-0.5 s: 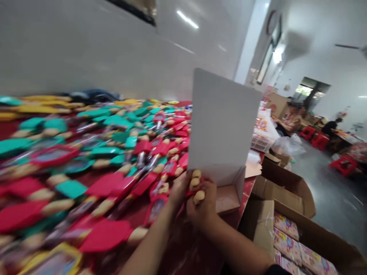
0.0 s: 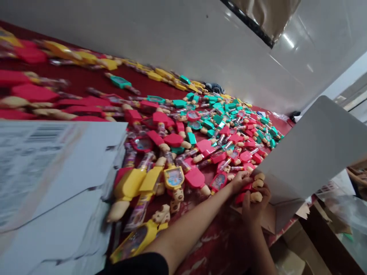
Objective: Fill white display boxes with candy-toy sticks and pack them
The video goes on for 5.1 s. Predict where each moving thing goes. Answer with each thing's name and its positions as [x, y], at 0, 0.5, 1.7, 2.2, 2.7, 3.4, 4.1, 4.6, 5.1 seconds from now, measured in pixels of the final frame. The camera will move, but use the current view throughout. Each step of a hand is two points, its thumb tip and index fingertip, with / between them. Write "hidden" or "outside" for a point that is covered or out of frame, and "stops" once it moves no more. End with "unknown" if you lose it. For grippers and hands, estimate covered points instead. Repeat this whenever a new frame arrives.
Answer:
white display box: [301, 168] [301, 168] [301, 168] [301, 168] [301, 168] [267, 152] [265, 147] [262, 147] [267, 146]
red candy-toy stick: [245, 199] [213, 219] stops
yellow candy-toy stick: hidden [155, 256] [278, 211] [266, 206] [262, 204] [239, 209] [239, 207] [239, 206] [231, 222]
left hand: [256, 177]/[250, 181] [236, 187]/[237, 174] [164, 181]/[190, 165] [162, 182]/[188, 166] [169, 180]/[192, 166] [213, 194]/[227, 183] [207, 198]/[219, 188] [208, 192]/[223, 183] [208, 197]/[221, 187]
right hand: [250, 192]/[257, 191] [224, 229]/[234, 228] [291, 205]/[293, 207] [274, 203]/[273, 209] [268, 197]/[268, 203] [246, 201]/[247, 207] unknown

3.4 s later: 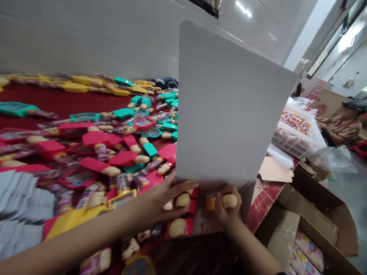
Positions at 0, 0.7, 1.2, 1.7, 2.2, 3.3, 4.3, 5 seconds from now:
white display box: [224, 137] [221, 132] [220, 133] [225, 130] [226, 129] [223, 129] [222, 131] [227, 126]
yellow candy-toy stick: [215, 203] [215, 201] [215, 200] [209, 220] [214, 204] [209, 199] hidden [208, 194]
left hand: [182, 200]/[194, 183] [177, 207]/[190, 191] [179, 199]/[194, 184] [180, 204]/[191, 189] [182, 205]/[194, 189] [182, 205]/[194, 187] [182, 208]/[193, 190] [186, 212]/[201, 185]

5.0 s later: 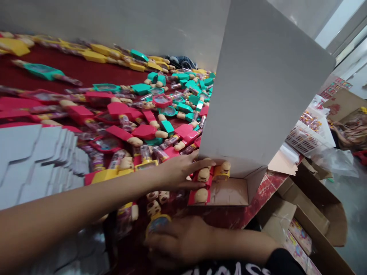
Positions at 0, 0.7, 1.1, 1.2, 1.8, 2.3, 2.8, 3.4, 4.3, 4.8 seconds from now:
white display box: [249, 111] [242, 116] [236, 115] [235, 114] [233, 118] [230, 118] [233, 118] [231, 121] [232, 124] [229, 122]
yellow candy-toy stick: [158, 228] [186, 246] [261, 193] [259, 188] [234, 203] [245, 178] [247, 189] [241, 188] [245, 180] [245, 178]
left hand: [204, 183]/[218, 162] [202, 176]/[212, 163] [198, 174]/[208, 162] [198, 175]/[208, 163] [194, 179]/[204, 167] [199, 178]/[205, 166] [202, 178]/[209, 167] [200, 178]/[208, 168] [199, 177]/[212, 168] [197, 175]/[208, 165]
right hand: [148, 262]/[143, 243] [184, 256]/[174, 239] [269, 185]/[275, 188] [269, 185]/[277, 190] [225, 215]/[231, 223] [245, 171]/[248, 175] [249, 185]/[254, 190] [236, 181]/[238, 185] [240, 173]/[243, 176] [244, 171]/[247, 175]

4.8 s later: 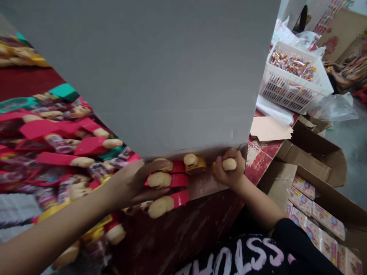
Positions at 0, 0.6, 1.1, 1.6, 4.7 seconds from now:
yellow candy-toy stick: [222, 166] [215, 170] [216, 167] [221, 164] [218, 161]
right hand: [219, 157]/[223, 162] [207, 163]/[210, 166] [208, 161]/[211, 163] [213, 158]/[217, 162] [113, 272]/[112, 266]

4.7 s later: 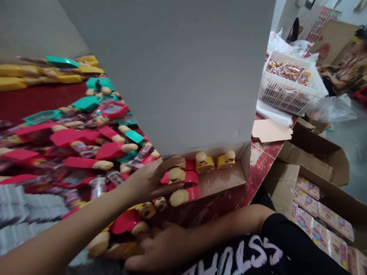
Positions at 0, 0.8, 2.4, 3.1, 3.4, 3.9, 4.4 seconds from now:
white display box: hidden [193, 100] [194, 102] [194, 109] stops
yellow candy-toy stick: [127, 251] [209, 214] [237, 169] [219, 187] [223, 176] [221, 188] [225, 195]
right hand: [132, 263]/[129, 259] [194, 234]/[200, 227] [237, 164]/[242, 172] [216, 209]/[222, 216] [223, 176]/[231, 187] [220, 207]/[225, 216] [226, 218]/[231, 226]

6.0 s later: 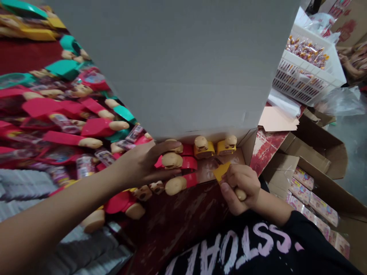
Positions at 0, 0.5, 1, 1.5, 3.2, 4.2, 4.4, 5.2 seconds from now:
white display box: [195, 88] [195, 89] [195, 87] [195, 87] [193, 96] [194, 95] [196, 96] [195, 103]
yellow candy-toy stick: [224, 173] [224, 171] [210, 180] [226, 185] [213, 176] [204, 183] [201, 190] [210, 163]
right hand: [224, 185]/[232, 197] [224, 172]/[236, 185] [173, 210]/[188, 210] [229, 219]/[232, 222] [213, 188]/[222, 198] [170, 213]/[182, 213] [177, 196]/[188, 200] [188, 158]/[203, 166]

